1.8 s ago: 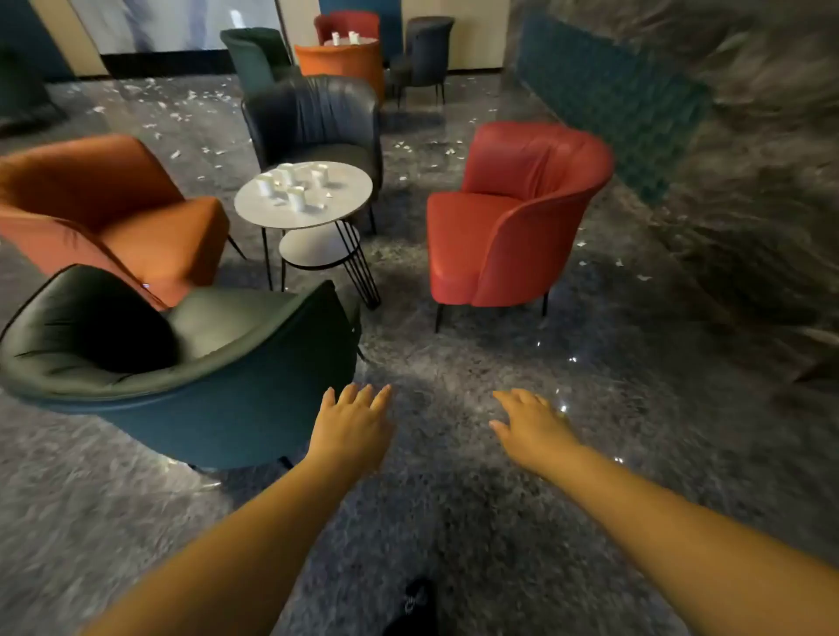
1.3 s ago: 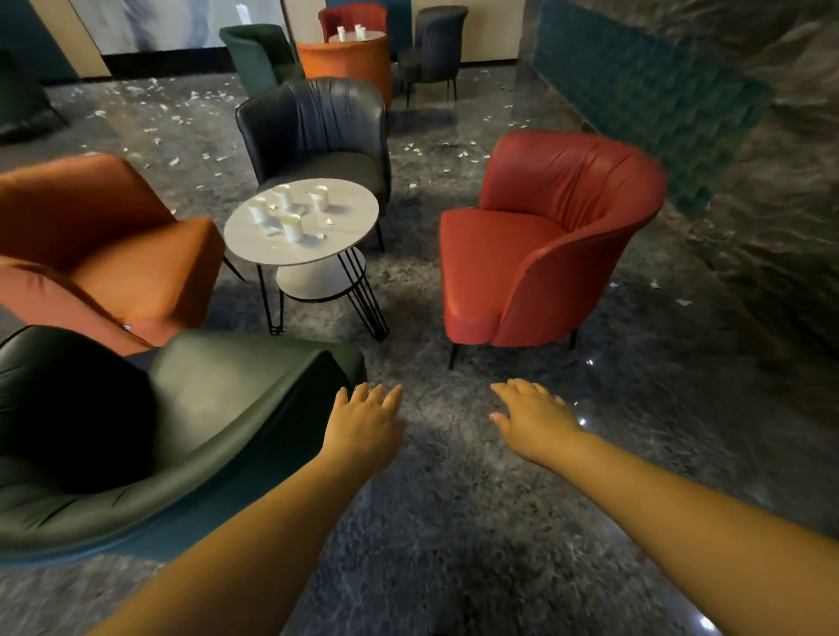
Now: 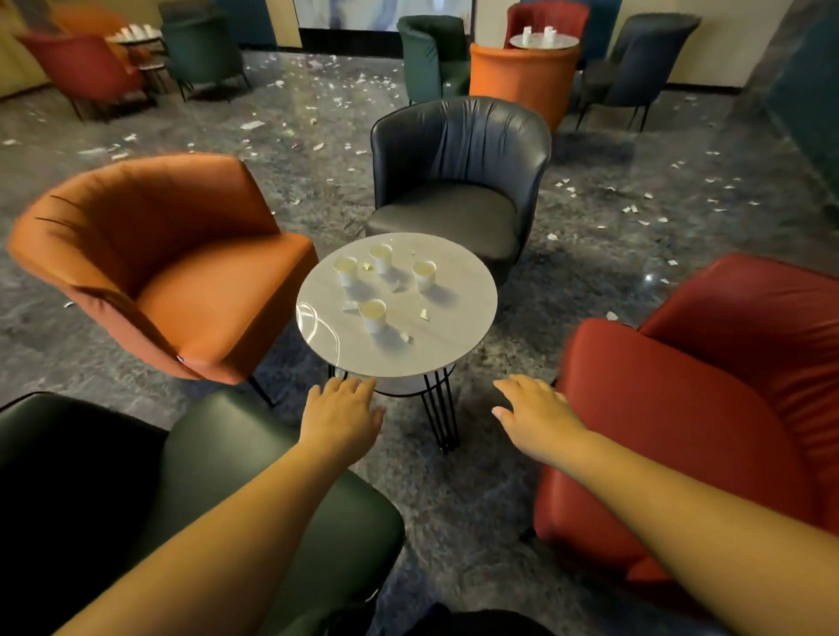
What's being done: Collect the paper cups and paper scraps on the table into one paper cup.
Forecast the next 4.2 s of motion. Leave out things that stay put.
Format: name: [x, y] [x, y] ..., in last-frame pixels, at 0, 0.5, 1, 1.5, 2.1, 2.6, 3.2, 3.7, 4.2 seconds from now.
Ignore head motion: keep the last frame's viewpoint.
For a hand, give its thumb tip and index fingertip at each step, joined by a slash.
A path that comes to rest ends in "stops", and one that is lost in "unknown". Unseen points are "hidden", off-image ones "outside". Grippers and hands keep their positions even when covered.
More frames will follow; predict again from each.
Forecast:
white paper cup: [374, 315] [374, 315] [374, 315] [374, 315] [408, 249] [419, 272] [418, 275] [424, 253] [383, 251]
white paper cup: [425, 274] [425, 274] [425, 274] [425, 274] [425, 274] hidden hidden [413, 257] hidden
white paper cup: [346, 271] [346, 271] [346, 271] [346, 271] [346, 271] [346, 271] [357, 246] [387, 261] hidden
left hand: [383, 401]/[371, 374] [366, 325]/[353, 307] [377, 297]/[358, 272] [375, 329]/[376, 298] [414, 257]/[403, 236] [394, 265]/[387, 244] [362, 251]/[349, 228] [390, 267]/[383, 245] [351, 290]/[348, 281]
right hand: [495, 404]/[497, 378] [455, 313]/[456, 298] [439, 277]/[437, 264] [428, 278]/[428, 267] [427, 276]/[441, 260] [413, 282]/[429, 257] [412, 283]/[420, 263] [414, 261]/[431, 241] [379, 260]/[385, 241]

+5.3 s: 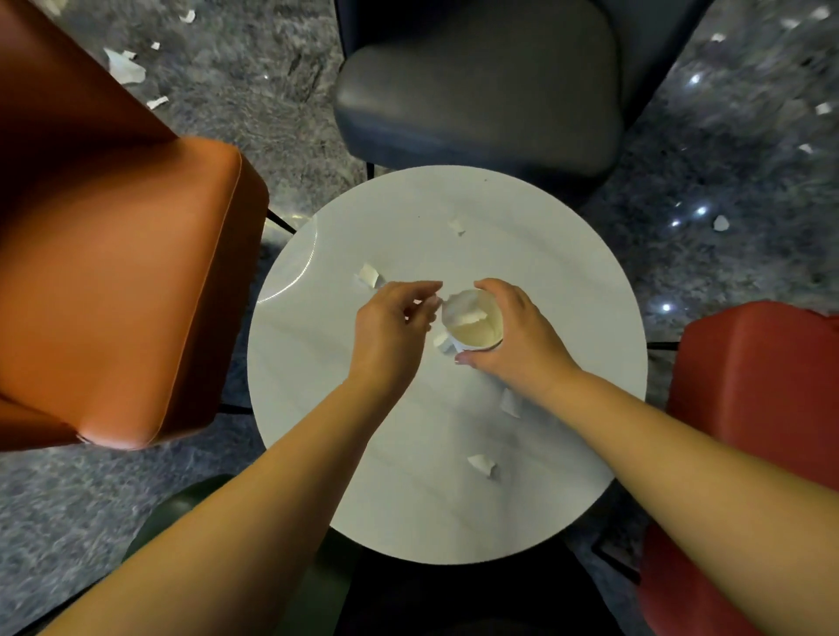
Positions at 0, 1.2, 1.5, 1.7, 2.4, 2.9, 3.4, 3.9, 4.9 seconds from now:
white paper cup: [472, 320] [552, 339] [570, 346] [580, 351] [566, 357] [556, 380] [537, 377] [506, 343] [484, 296]
white paper scrap: [443, 342] [540, 341] hidden hidden hidden hidden hidden hidden hidden
white paper scrap: [511, 403] [511, 403] [511, 403] [509, 397] [570, 365] hidden hidden hidden hidden
white paper scrap: [482, 464] [482, 464] [482, 464] [482, 464] [482, 464] [482, 465] [497, 385] [507, 350] hidden
white paper scrap: [370, 275] [370, 275] [370, 275] [370, 275] [370, 275] [370, 275] [370, 275] [370, 275] [480, 288]
left hand: [430, 299]/[437, 287] [510, 321]/[512, 307] [513, 400]/[501, 377] [518, 408]/[510, 385] [533, 348]/[546, 339] [486, 475]/[475, 456] [494, 397]/[485, 399] [398, 322]/[386, 308] [475, 277]/[474, 271]
right hand: [452, 358]/[476, 282] [533, 371]/[554, 301] [552, 379]/[572, 309] [563, 383]/[582, 314] [549, 391]/[565, 323] [542, 413]/[553, 346] [525, 412]/[534, 341] [492, 377]/[504, 309] [460, 322]/[482, 262]

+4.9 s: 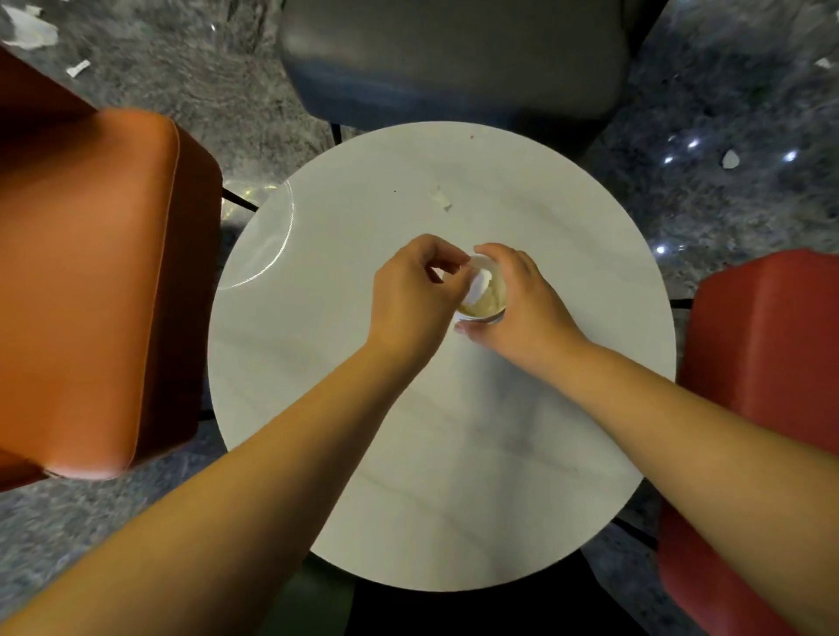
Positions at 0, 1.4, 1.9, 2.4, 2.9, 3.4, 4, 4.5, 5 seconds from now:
white paper cup: [481, 288] [552, 283] [800, 366] outside outside outside outside outside outside
left hand: [470, 271]/[468, 265] [494, 236]/[515, 226] [569, 316]/[556, 271] outside/[824, 400] outside outside outside outside outside
right hand: [455, 324]/[476, 247] [522, 317]/[560, 241] [742, 399]/[834, 328] outside outside outside outside outside outside

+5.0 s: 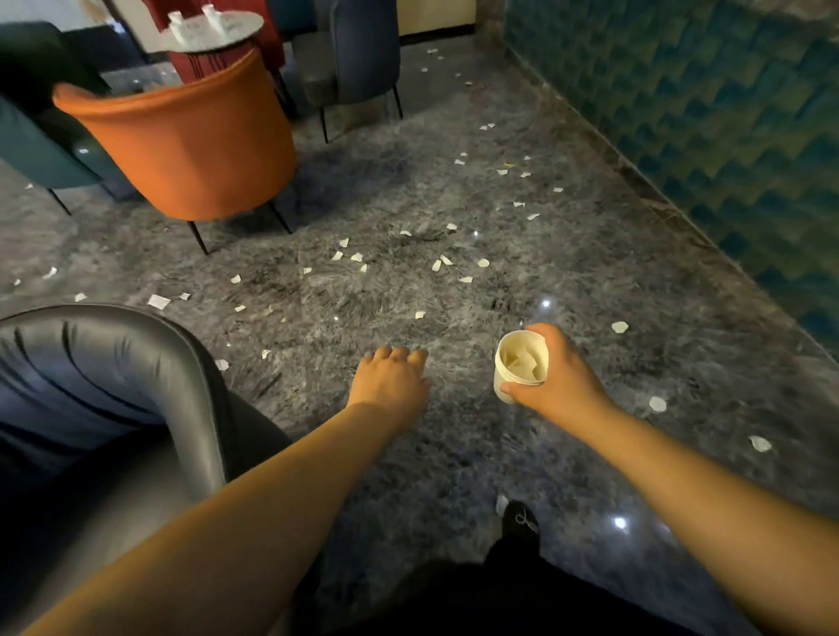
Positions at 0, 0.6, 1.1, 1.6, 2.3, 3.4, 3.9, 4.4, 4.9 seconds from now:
white paper cup: [522, 361] [491, 226] [433, 148] [393, 104] [361, 45] outside outside outside outside
left hand: [428, 374]/[420, 347] [417, 253]/[407, 242] [369, 171]/[361, 165] [344, 130]/[335, 128] [321, 67]/[315, 66] [293, 0]/[288, 4] outside outside outside
right hand: [501, 388]/[526, 329] [479, 246]/[490, 205] [422, 166]/[433, 131] [387, 117]/[393, 92] [356, 56]/[360, 36] outside outside outside outside

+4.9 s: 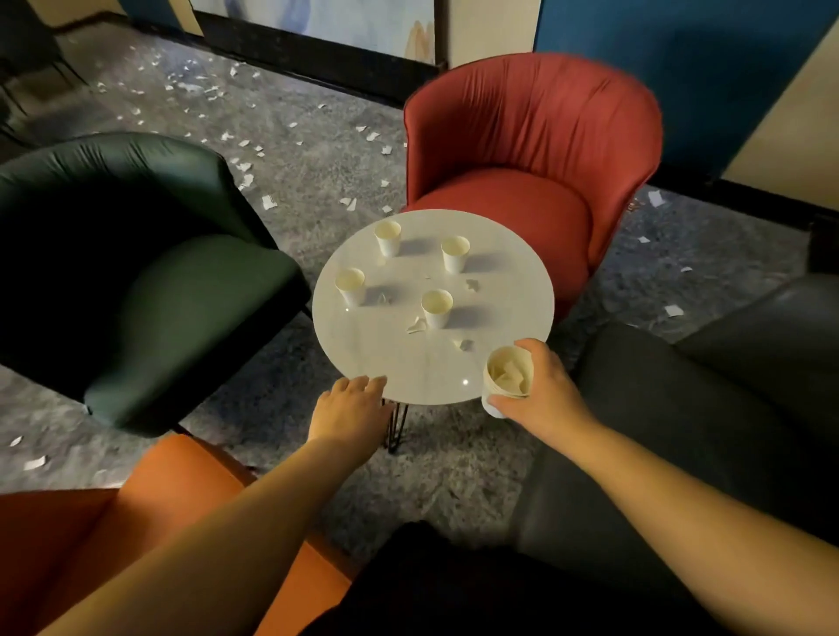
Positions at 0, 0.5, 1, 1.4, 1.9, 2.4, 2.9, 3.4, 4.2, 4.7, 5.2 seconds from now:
white paper cup: [509, 374] [462, 277] [432, 279] [437, 297] [434, 292] [433, 296] [443, 293] [475, 248] [449, 258] [441, 257] [441, 260]
white paper cup: [351, 286] [351, 286] [351, 286] [358, 288] [379, 218] [394, 240] [437, 216] [453, 258] hidden hidden hidden
crumpled paper scrap: [384, 299] [384, 299] [384, 299] [384, 299] [384, 299] [384, 299] [384, 299] [384, 299] [385, 292] [443, 249] hidden
left hand: [388, 397]/[381, 372] [370, 310]/[368, 291] [350, 290]/[349, 251] [355, 296]/[364, 267] [385, 226]/[378, 196] [392, 250]/[403, 225] [442, 228]/[443, 197] [445, 273]/[459, 238] [386, 295]/[386, 296] [432, 235]/[437, 231] [386, 264]/[387, 252]
right hand: [487, 402]/[514, 344] [437, 295]/[467, 257] [413, 290]/[438, 265] [419, 309]/[440, 286] [417, 304]/[438, 280] [414, 304]/[440, 284] [424, 294]/[450, 284] [451, 247]/[489, 238] [432, 265]/[458, 247] [425, 265]/[447, 245] [425, 269]/[449, 248]

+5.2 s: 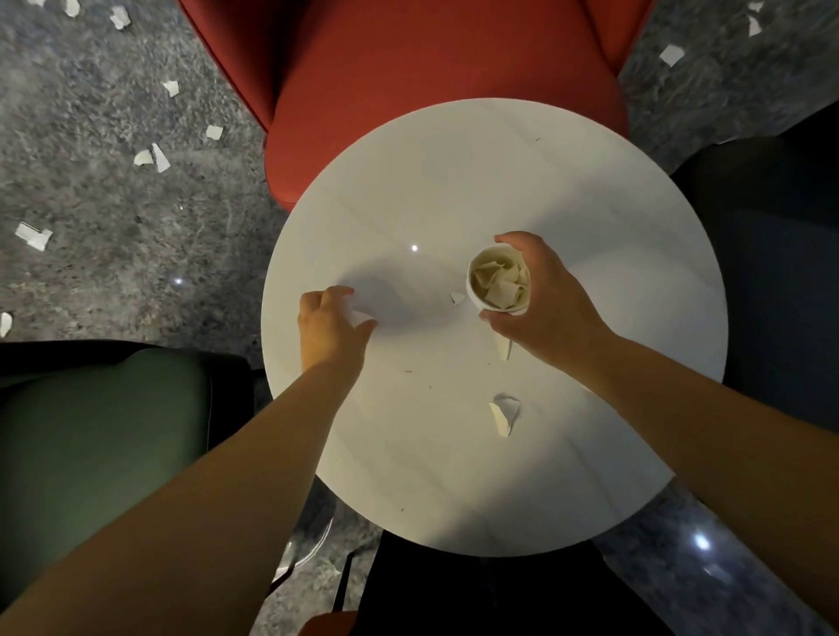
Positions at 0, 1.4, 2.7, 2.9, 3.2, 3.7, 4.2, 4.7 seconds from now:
white paper cup: [498, 279] [576, 264] [656, 282] [674, 284] [678, 290] [659, 287] [635, 296] [626, 313]
white paper scrap: [547, 262] [547, 262] [547, 262] [547, 262] [574, 291] [634, 263] [628, 295] [619, 312]
left hand: [371, 319]/[352, 292] [459, 303]/[457, 282] [528, 270]/[527, 253] [575, 282]/[560, 245] [581, 301]/[572, 275] [637, 252]/[647, 251] [502, 320]/[487, 308] [490, 338]/[496, 335]
right hand: [480, 314]/[496, 242] [543, 299]/[578, 221] [613, 318]/[655, 238] [632, 318]/[675, 242] [641, 323]/[678, 247] [622, 319]/[654, 247] [603, 331]/[633, 257] [590, 347]/[624, 275]

